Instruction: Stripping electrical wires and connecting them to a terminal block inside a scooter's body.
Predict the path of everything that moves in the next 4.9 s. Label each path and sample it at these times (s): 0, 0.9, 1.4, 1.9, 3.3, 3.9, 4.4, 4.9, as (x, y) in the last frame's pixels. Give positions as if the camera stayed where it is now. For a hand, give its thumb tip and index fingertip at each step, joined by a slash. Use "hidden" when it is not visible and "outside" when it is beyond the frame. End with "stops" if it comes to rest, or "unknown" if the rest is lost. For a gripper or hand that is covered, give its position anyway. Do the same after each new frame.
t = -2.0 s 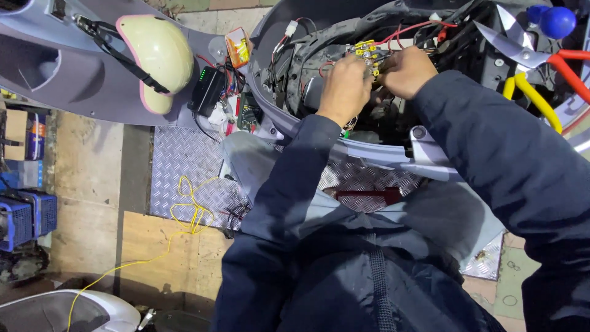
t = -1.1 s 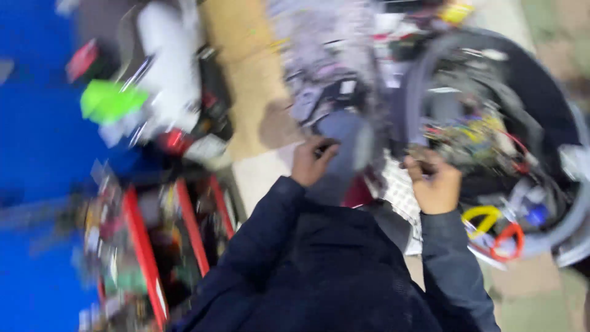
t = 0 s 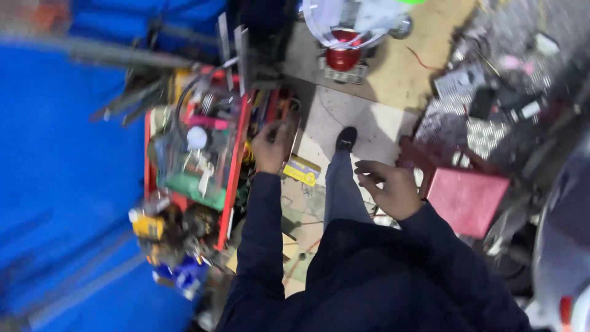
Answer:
metal T-handle socket wrench: hidden hidden (549, 45) (501, 62) outside outside outside outside
left hand: (284, 127)/(283, 124) (483, 154)/(480, 150) (475, 59)/(469, 60) (472, 57)/(464, 60) outside outside outside outside
right hand: (361, 175)/(357, 166) (507, 203)/(507, 192) (527, 104)/(527, 99) (479, 108)/(478, 107) outside outside outside outside

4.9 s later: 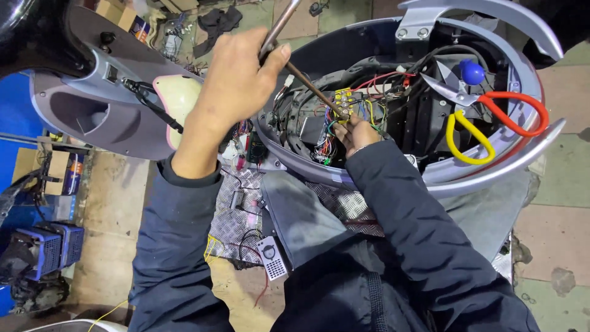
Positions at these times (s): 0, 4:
metal T-handle socket wrench: (300, 76) (339, 96)
left hand: (287, 46)/(261, 65) (332, 7)/(326, 40)
right hand: (354, 117)/(350, 115) (361, 107)/(350, 116)

